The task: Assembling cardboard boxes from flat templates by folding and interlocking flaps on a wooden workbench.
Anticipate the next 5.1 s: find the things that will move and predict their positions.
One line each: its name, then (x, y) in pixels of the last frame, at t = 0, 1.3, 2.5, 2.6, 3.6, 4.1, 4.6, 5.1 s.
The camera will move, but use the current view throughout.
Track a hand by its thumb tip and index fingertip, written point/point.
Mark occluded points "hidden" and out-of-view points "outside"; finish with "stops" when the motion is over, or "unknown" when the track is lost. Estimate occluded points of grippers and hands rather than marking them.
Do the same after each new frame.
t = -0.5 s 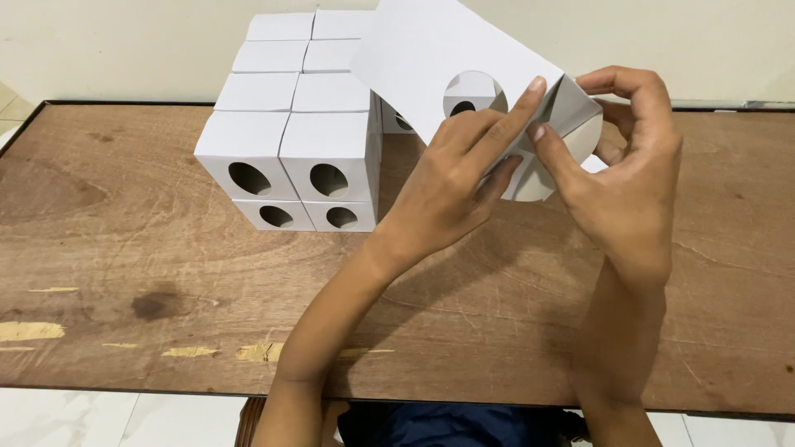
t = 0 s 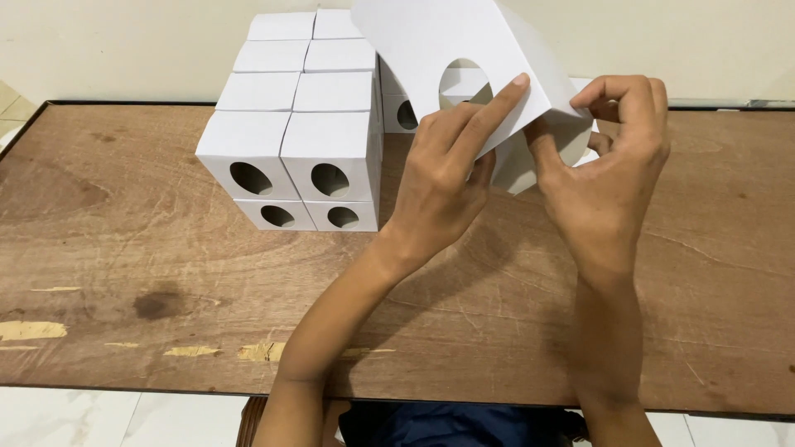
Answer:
white cardboard box with round window: (509, 87) (509, 101) (496, 114) (493, 114) (485, 115) (489, 114) (486, 119) (491, 108)
left hand: (473, 137)/(513, 90) (505, 132)/(479, 71) (461, 105)/(439, 60) (458, 104)/(445, 62) (458, 105)/(451, 82) (456, 100)/(450, 91) (453, 102)/(445, 89) (439, 100)/(432, 88)
right hand: (534, 119)/(579, 100) (521, 145)/(553, 94) (626, 176)/(560, 94) (564, 162)/(555, 93) (499, 139)/(523, 115) (475, 158)/(549, 98) (518, 134)/(520, 130) (522, 125)/(572, 29)

